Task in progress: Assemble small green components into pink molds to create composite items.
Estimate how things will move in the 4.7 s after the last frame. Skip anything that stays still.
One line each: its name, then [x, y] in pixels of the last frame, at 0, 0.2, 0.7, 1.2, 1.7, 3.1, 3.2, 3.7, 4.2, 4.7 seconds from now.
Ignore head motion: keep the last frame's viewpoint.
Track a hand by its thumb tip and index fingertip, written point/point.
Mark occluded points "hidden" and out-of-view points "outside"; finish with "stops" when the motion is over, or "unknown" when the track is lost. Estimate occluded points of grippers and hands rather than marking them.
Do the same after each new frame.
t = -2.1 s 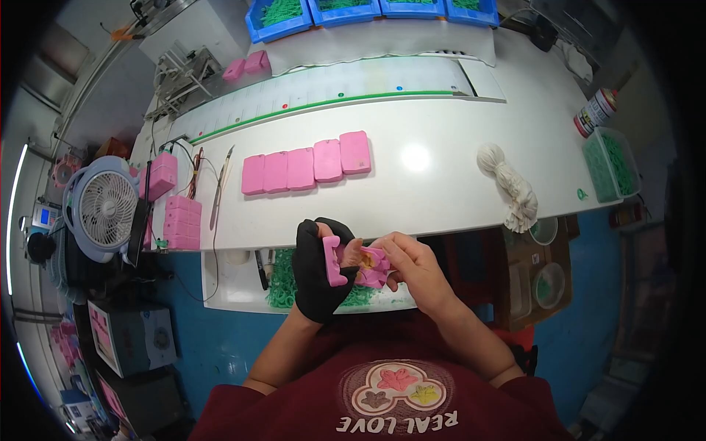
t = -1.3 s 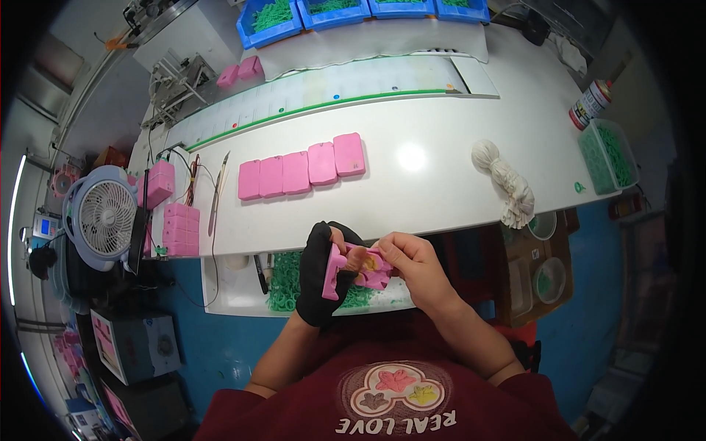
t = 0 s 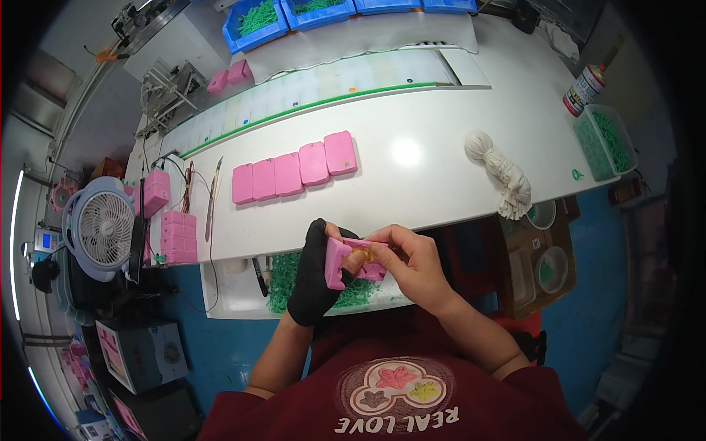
pink silicone mold: [354, 261] [354, 261] [357, 261] [340, 256] [341, 257] [343, 264] stops
left hand: [362, 253]/[340, 242] [359, 253]/[342, 242] [365, 253]/[342, 243] [266, 249]/[341, 233] [262, 252]/[344, 234] [263, 258]/[347, 240] [261, 256]/[346, 238] [263, 254]/[347, 237] [275, 266]/[357, 235] [300, 280]/[357, 233]
right hand: [372, 246]/[368, 242] [372, 247]/[368, 242] [374, 250]/[370, 243] [373, 253]/[372, 245] [376, 255]/[377, 247] [377, 263]/[379, 252] [376, 262]/[379, 249] [373, 261]/[380, 248] [372, 258]/[378, 249] [381, 249]/[384, 239]

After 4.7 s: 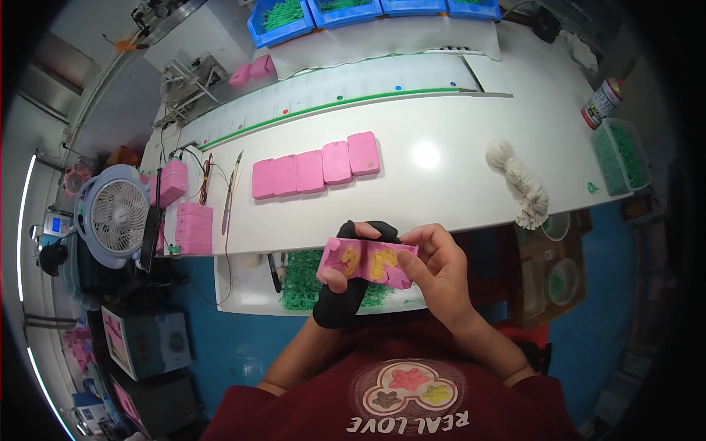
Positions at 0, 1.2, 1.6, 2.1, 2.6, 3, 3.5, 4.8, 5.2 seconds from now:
left hand: [319, 278]/[377, 234] [378, 247]/[374, 239] [376, 246]/[368, 238] [370, 252]/[386, 246] [372, 253]/[395, 253] [379, 253]/[397, 253] [385, 264]/[397, 253] [391, 267]/[404, 259] [389, 265]/[402, 257]
right hand: [401, 252]/[403, 242] [399, 246]/[394, 257] [397, 248]/[389, 255] [399, 261]/[395, 265] [413, 243]/[410, 232] [406, 253]/[404, 239] [414, 244]/[407, 232] stops

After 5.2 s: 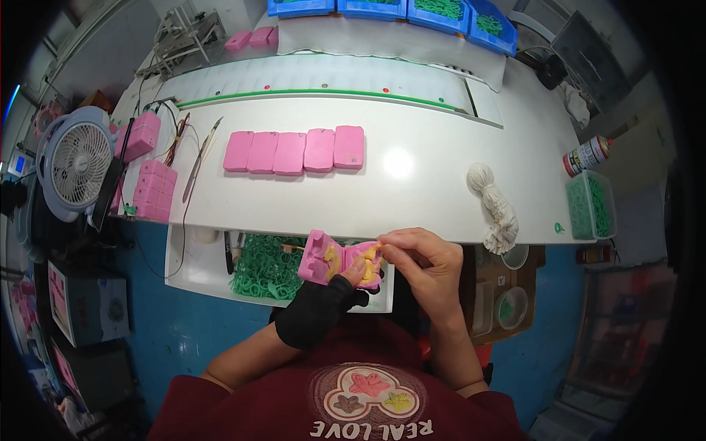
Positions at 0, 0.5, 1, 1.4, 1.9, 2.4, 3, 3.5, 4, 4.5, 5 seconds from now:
pink silicone mold: [340, 261] [339, 261] [338, 259] [340, 261] [358, 267] [344, 266] [338, 265] [341, 267] [340, 264] [341, 258] [342, 259]
left hand: [358, 264]/[370, 258] [360, 263]/[372, 257] [357, 262]/[371, 257] [358, 262]/[373, 256] [352, 270]/[350, 249] [348, 262]/[343, 251] [340, 250]/[338, 245] [324, 241]/[342, 249] [339, 256]/[339, 244] [340, 250]/[336, 229] [343, 254]/[341, 236]
right hand: [387, 248]/[385, 238] [389, 248]/[383, 240] [388, 247]/[381, 241] [390, 247]/[385, 240] [395, 247]/[395, 235] [377, 256]/[366, 252] [363, 258]/[359, 247] [365, 260]/[361, 251] [364, 261]/[362, 252] [362, 259]/[358, 256] [360, 261]/[357, 257]

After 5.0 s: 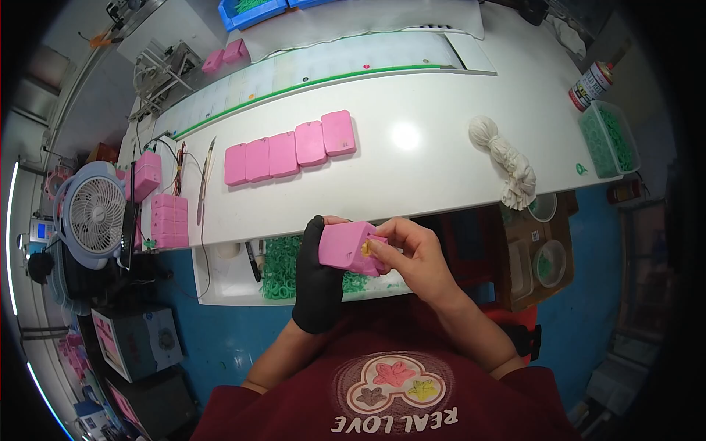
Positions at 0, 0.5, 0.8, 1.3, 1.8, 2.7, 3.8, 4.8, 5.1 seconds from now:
pink silicone mold: [352, 247] [356, 247] [360, 266] [362, 267] [365, 268] [358, 272] [361, 263] stops
left hand: [351, 242]/[347, 224] [359, 247]/[351, 223] [360, 291]/[346, 249] [362, 287]/[335, 255] [365, 291]/[342, 255] [358, 288]/[336, 264] [359, 291]/[336, 259] [349, 288]/[318, 263] [352, 287]/[327, 262]
right hand: [371, 245]/[368, 242] [375, 242]/[373, 241] [374, 247]/[375, 245] [373, 247]/[367, 247] [373, 251]/[371, 247] [375, 255]/[371, 247] [368, 269]/[370, 246] [360, 276]/[369, 255] [360, 277]/[369, 259]

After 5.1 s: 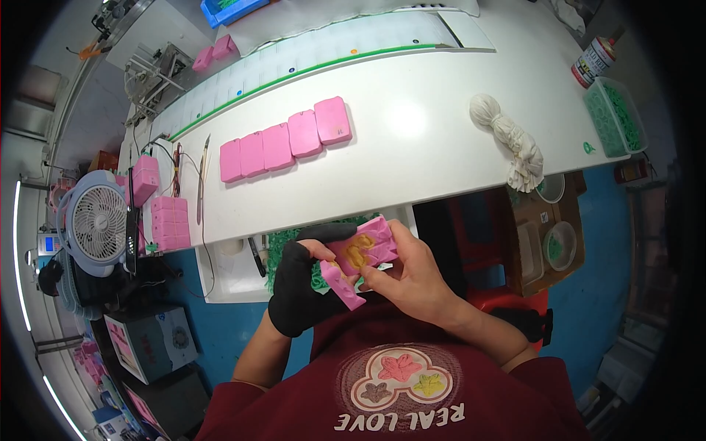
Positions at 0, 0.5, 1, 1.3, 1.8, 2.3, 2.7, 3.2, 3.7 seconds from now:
pink silicone mold: [357, 257] [358, 255] [350, 247] [352, 251] [362, 252] [371, 246] [362, 137] [301, 50] [170, 102]
pink silicone mold: [332, 120] [332, 120] [332, 120] [332, 120] [332, 120] [332, 120] [332, 120] [332, 120] [352, 121]
left hand: [355, 279]/[328, 256] [359, 281]/[328, 251] [351, 254]/[334, 222] [349, 243]/[351, 236] [327, 224]/[360, 226] [379, 265]/[356, 211] [367, 183]/[366, 110] [312, 67]/[295, 32] [367, 154]/[352, 94]
right hand: [362, 269]/[372, 250] [365, 248]/[370, 250] [390, 226]/[363, 236] [359, 259]/[367, 240] [357, 258]/[370, 237] [375, 228]/[379, 227] [409, 177]/[398, 173] [426, 173]/[422, 171] [434, 168]/[429, 167]

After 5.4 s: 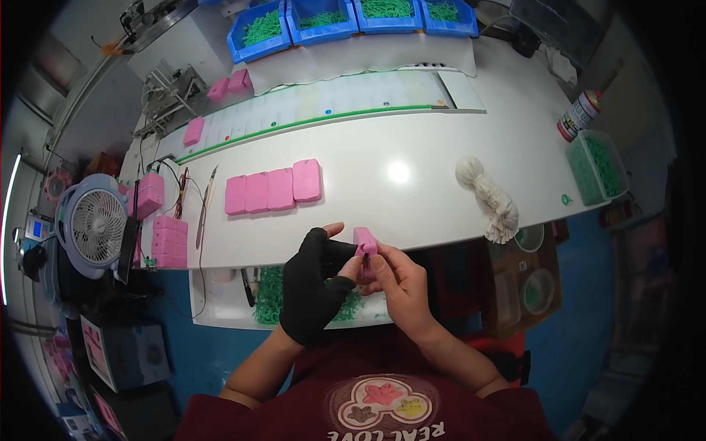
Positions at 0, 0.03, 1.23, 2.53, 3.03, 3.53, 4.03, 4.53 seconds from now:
pink silicone mold: [365, 252] [365, 251] [354, 252] [372, 253] [364, 264] [341, 276] [326, 267] [323, 257]
left hand: [355, 262]/[340, 229] [354, 260]/[339, 228] [346, 269]/[347, 243] [354, 269]/[341, 237] [367, 288]/[353, 237] [369, 300]/[329, 248] [287, 258]/[357, 258] [287, 250]/[345, 246]
right hand: [372, 260]/[364, 240] [374, 258]/[364, 240] [380, 246]/[353, 243] [376, 261]/[381, 231] [373, 260]/[361, 243] [367, 267]/[362, 274] [375, 277]/[367, 269] [373, 276]/[376, 262]

